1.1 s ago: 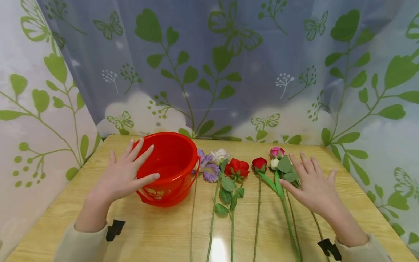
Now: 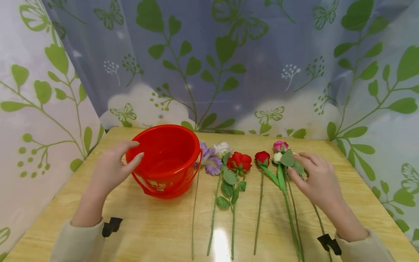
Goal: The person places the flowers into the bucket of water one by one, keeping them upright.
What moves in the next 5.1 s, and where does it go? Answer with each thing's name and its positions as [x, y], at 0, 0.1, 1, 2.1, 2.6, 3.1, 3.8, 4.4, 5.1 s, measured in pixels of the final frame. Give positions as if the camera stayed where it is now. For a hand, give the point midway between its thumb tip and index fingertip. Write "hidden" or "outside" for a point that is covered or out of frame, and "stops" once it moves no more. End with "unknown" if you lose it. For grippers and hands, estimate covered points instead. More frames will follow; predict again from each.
light pink rose: hidden hidden [318, 182] [318, 182] [321, 183] [324, 185] [330, 168] [312, 153] [283, 145]
left hand: [145, 150] [144, 148] [135, 147] [137, 151] stops
right hand: [287, 162] [288, 163] [308, 171] unknown

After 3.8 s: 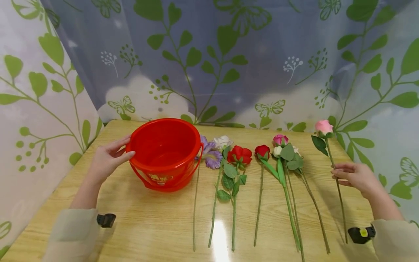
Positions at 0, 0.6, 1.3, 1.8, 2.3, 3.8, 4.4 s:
light pink rose: [332, 162] [314, 147] [286, 138] [263, 130] [248, 120] [193, 113] [185, 121]
right hand: [325, 166] [307, 153] [280, 141] [258, 133] [244, 117] [194, 112] [184, 128]

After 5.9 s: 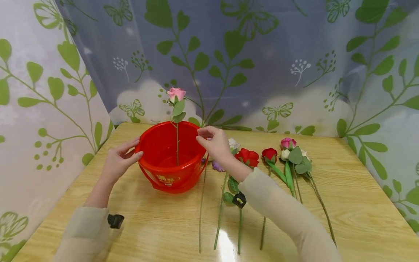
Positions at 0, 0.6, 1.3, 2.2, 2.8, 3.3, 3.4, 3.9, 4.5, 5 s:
right hand: [198, 134] [221, 144] [259, 162] [302, 174] [310, 180] [310, 184] [310, 184] stops

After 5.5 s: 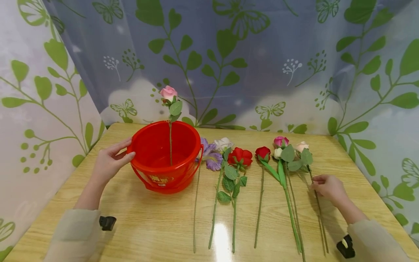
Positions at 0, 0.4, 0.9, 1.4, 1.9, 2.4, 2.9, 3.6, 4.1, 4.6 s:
pale peach rose: [312, 180] [316, 173] [310, 168] [297, 164] [285, 159] [272, 151] [257, 146] [246, 137] [238, 128] [235, 118]
right hand: [307, 180] [309, 173] [303, 166] [293, 161] [281, 156] [269, 150] [254, 146] [242, 138] [236, 131] [233, 119]

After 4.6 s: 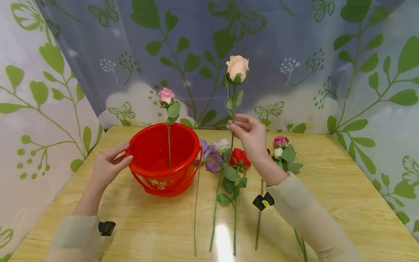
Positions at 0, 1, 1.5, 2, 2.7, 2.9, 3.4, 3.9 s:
pale peach rose: [233, 119] [219, 99] [205, 108] [196, 123] [193, 128] [190, 129] [182, 129] [182, 129]
right hand: [231, 120] [220, 94] [205, 105] [196, 120] [191, 128] [190, 130] [196, 131] [214, 140]

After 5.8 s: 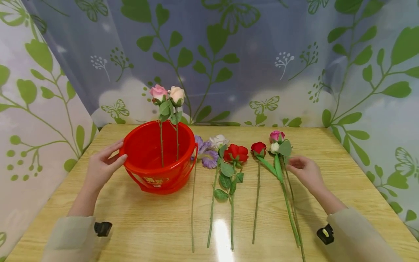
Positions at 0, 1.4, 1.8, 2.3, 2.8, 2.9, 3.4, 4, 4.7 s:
deep pink rose: [287, 173] [286, 174] [289, 173] [293, 167] [295, 161] [294, 160] [283, 148] [264, 132] [249, 100]
right hand: [283, 161] [283, 173] [285, 172] [289, 166] [291, 160] [290, 159] [280, 150] [260, 140] [243, 108]

